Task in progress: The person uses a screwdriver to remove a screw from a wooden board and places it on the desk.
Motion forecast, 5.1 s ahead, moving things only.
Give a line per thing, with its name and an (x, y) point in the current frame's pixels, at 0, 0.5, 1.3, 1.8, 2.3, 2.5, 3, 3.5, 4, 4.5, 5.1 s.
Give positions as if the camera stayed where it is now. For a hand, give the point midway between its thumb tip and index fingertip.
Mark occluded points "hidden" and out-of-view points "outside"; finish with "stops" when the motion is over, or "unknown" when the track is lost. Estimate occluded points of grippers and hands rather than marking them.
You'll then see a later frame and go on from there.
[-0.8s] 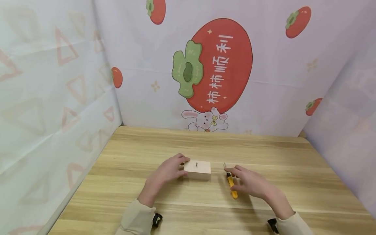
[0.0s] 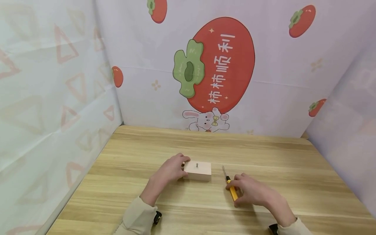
yellow-handled screwdriver: (230, 183) (230, 186) (230, 169) (219, 160) (209, 153) (204, 151) (200, 150) stops
right hand: (230, 199) (230, 193) (227, 167) (218, 159) (209, 152) (204, 149) (199, 147) stops

